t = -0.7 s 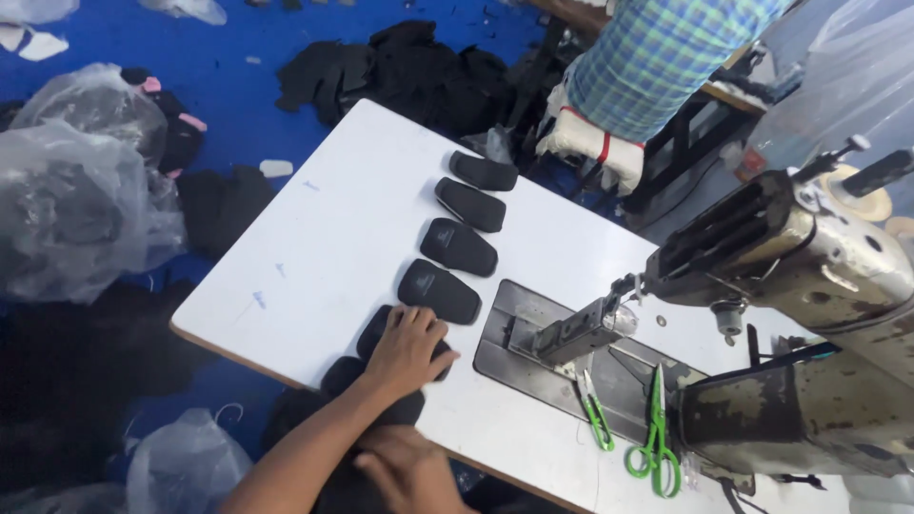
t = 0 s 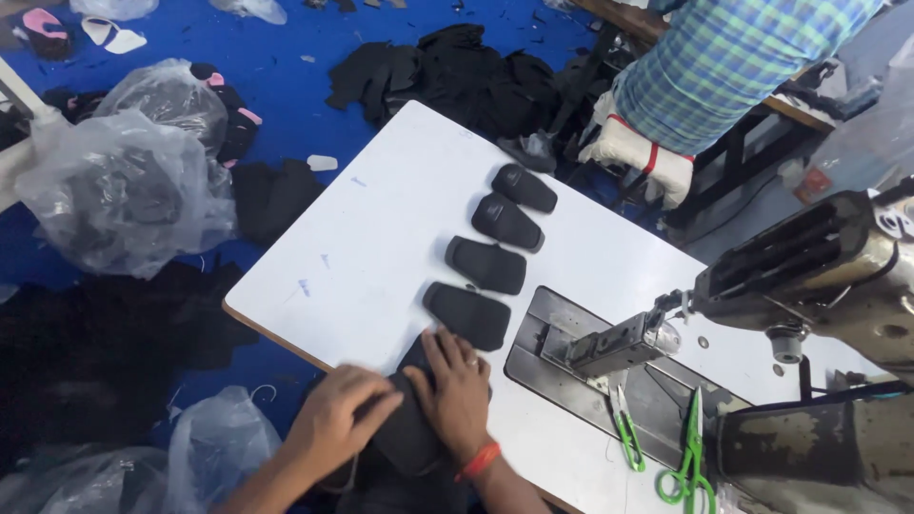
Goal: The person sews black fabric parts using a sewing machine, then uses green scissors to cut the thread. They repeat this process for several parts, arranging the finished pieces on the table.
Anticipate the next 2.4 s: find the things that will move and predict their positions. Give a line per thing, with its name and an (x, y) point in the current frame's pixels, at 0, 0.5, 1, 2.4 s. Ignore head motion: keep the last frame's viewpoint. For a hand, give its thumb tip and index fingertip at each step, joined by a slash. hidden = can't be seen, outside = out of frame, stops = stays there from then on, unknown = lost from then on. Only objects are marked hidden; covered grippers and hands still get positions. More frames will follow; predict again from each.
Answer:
chain of stitched black fabric pieces: (466, 314) (478, 292) (469, 271) (464, 295)
left hand: (397, 399)/(387, 390) (487, 344)/(475, 326) (409, 452)/(398, 430) (407, 393)/(397, 370)
right hand: (405, 372)/(428, 333) (378, 463)/(383, 431) (427, 337)/(442, 301) (427, 373)/(443, 331)

